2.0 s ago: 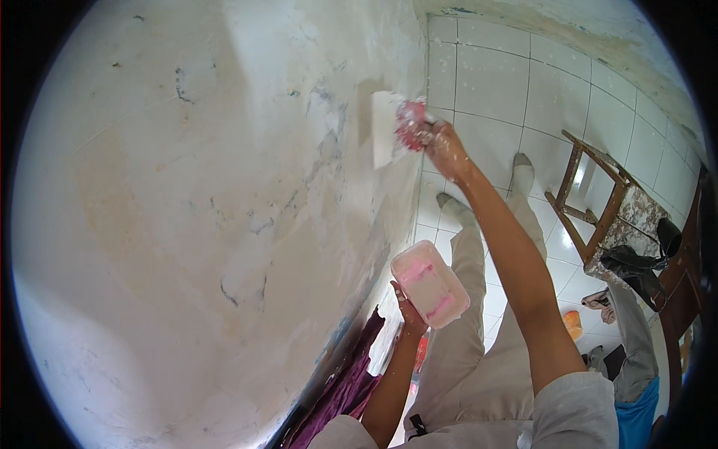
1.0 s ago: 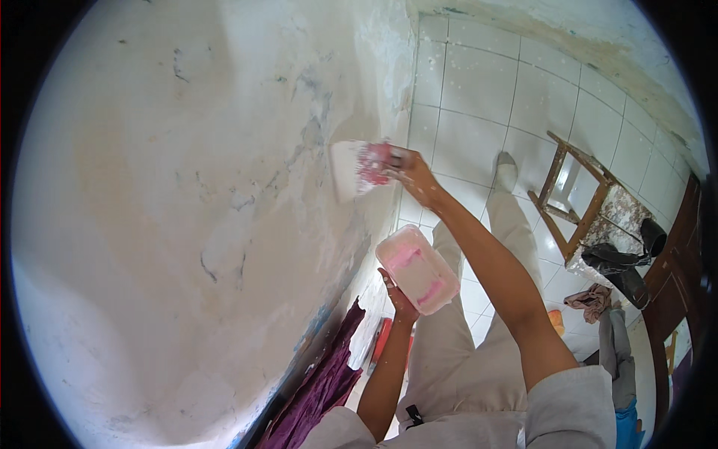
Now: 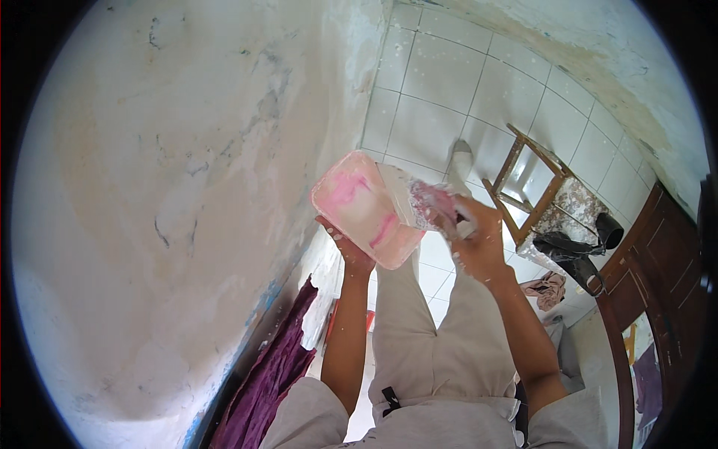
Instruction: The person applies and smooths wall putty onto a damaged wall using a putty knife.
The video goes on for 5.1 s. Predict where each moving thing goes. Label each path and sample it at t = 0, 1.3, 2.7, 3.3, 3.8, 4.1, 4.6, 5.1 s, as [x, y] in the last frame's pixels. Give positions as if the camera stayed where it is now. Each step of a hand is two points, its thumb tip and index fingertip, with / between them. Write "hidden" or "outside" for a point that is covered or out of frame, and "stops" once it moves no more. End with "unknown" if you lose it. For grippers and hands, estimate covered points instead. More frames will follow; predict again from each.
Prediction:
red-handled putty knife: [422, 203] [398, 222] [414, 219] [390, 153] [342, 116] [343, 105] [339, 114] [353, 134]
pink plastic putty tub: [367, 210] [400, 200] [397, 216] [360, 240] stops
left hand: [315, 220]/[342, 188] [369, 207]/[374, 187] [361, 212]/[384, 191] [322, 242]/[346, 226] [325, 248]/[350, 236] [328, 247]/[353, 237] [325, 245]/[349, 236] [327, 239]/[353, 231]
right hand: [438, 221]/[437, 196] [418, 226]/[408, 206] [431, 226]/[431, 207] [399, 146]/[402, 156] [346, 100]/[345, 103] [347, 88]/[347, 93] [339, 91]/[339, 102] [358, 125]/[360, 122]

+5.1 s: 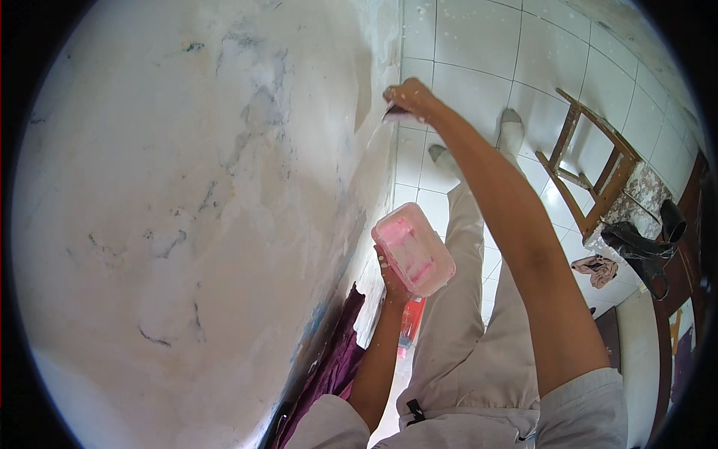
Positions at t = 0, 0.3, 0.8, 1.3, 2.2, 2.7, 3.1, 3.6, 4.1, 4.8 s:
red-handled putty knife: [388, 116] [373, 76] [371, 84] [390, 103] [373, 55] [374, 102] [370, 162] [374, 50] [345, 94] [328, 111]
pink plastic putty tub: [413, 249] [413, 248] [415, 244] [415, 243] [416, 240] [422, 242] [427, 255] stops
left hand: [374, 247]/[404, 231] [374, 244]/[404, 228] [376, 240]/[405, 225] [376, 239]/[403, 225] [377, 237]/[402, 223] [385, 240]/[414, 225] [388, 251]/[411, 235] [391, 253]/[419, 238] [391, 249]/[422, 233] [396, 249]/[425, 236]
right hand: [392, 105]/[394, 101] [376, 58]/[376, 61] [365, 74]/[381, 72] [387, 80]/[399, 84] [372, 40]/[371, 45] [374, 119]/[373, 104] [373, 183]/[365, 160] [383, 32]/[381, 31] [351, 84]/[350, 82] [338, 137]/[332, 107]

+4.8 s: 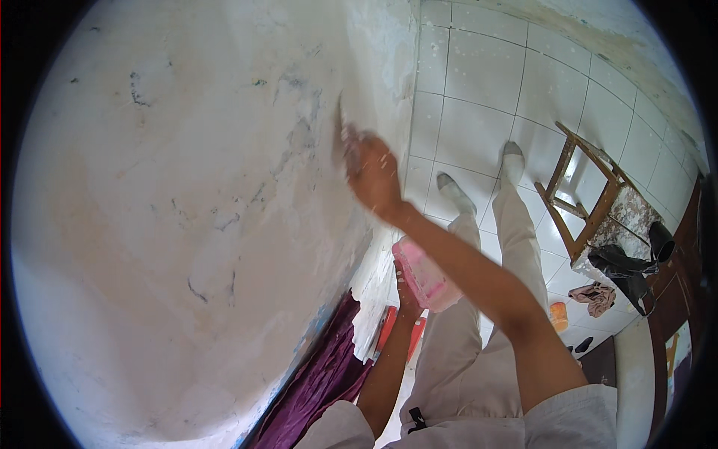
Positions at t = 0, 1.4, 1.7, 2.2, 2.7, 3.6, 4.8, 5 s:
red-handled putty knife: [348, 139] [333, 117] [386, 40] [383, 136] [414, 166] [408, 148] hidden outside
pink plastic putty tub: [427, 273] [424, 270] [427, 268] [417, 279] [421, 283] [419, 280] [450, 368] [475, 392]
left hand: [397, 263]/[424, 254] [391, 264]/[419, 253] [391, 260]/[420, 247] [382, 275]/[409, 264] [389, 276]/[419, 266] [387, 271]/[412, 261] [367, 373]/[424, 344] [412, 397]/[473, 375]
right hand: [354, 161]/[351, 136] [332, 94]/[354, 107] [410, 30]/[401, 42] [384, 148]/[387, 137] [414, 169]/[419, 160] [408, 144]/[412, 140] unknown

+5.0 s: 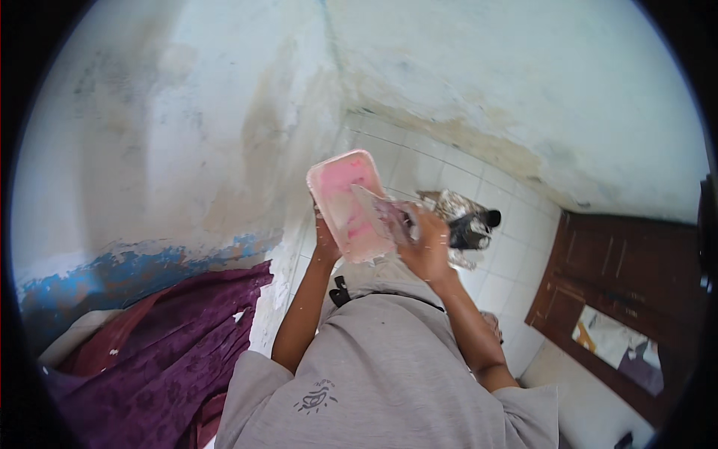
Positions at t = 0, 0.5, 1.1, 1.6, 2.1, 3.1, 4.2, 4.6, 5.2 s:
red-handled putty knife: [385, 216] [399, 291] [454, 292] [456, 284] [400, 272] [342, 241] [301, 192] [322, 199] [297, 205]
pink plastic putty tub: [352, 205] [374, 264] [424, 263] [406, 259] [361, 256] [307, 277] [322, 287] stops
left hand: [321, 201]/[349, 191] [342, 262]/[379, 238] [386, 269]/[408, 235] [394, 271]/[377, 255] [334, 269]/[333, 245] [277, 279]/[294, 271] [299, 291]/[315, 286] stops
right hand: [396, 225]/[400, 207] [412, 298]/[414, 282] [463, 301]/[470, 287] [466, 284]/[469, 280] [415, 272]/[421, 261] [359, 249]/[357, 243] [302, 190]/[303, 191] [326, 200]/[326, 194] [301, 206]/[300, 202]

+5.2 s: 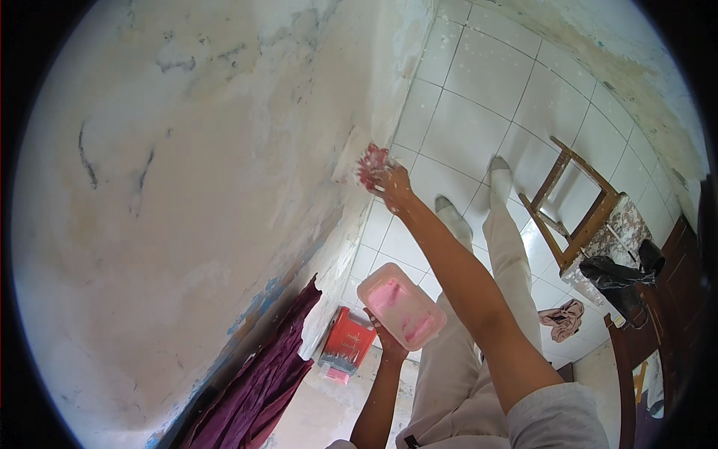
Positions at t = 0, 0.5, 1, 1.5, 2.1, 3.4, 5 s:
red-handled putty knife: [366, 164] [351, 160] [427, 188] [354, 152] [431, 176] [405, 49] outside
pink plastic putty tub: [401, 306] [401, 305] [408, 302] [398, 300] [381, 277] [381, 278] [373, 279]
left hand: [367, 316]/[391, 298] [369, 313]/[391, 297] [373, 309]/[396, 293] [397, 314]/[392, 289] [347, 271]/[374, 256] [340, 275]/[374, 257] [332, 282]/[360, 266]
right hand: [372, 167]/[370, 156] [358, 161]/[355, 156] [434, 195]/[431, 182] [375, 160]/[363, 149] [439, 189]/[436, 180] [396, 64]/[403, 52] outside

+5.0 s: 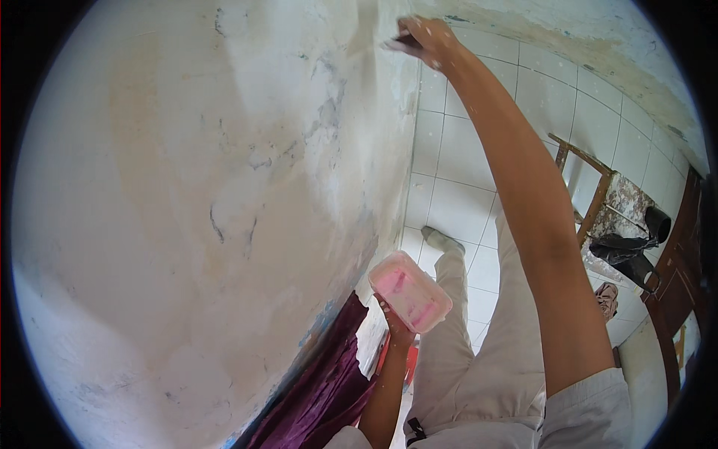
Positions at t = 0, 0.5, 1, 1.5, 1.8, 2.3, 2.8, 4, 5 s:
red-handled putty knife: [397, 45] [373, 53] [409, 152] [412, 122] [370, 158] [389, 152] [422, 236] outside hidden
pink plastic putty tub: [409, 292] [411, 290] [415, 291] hidden hidden hidden [394, 329] [420, 349] [354, 379]
right hand: [394, 38]/[401, 41] [384, 37]/[378, 44] [417, 145]/[406, 135] [413, 125]/[411, 120] [386, 162]/[378, 145] [404, 159]/[394, 147] [419, 235]/[425, 229] outside unknown

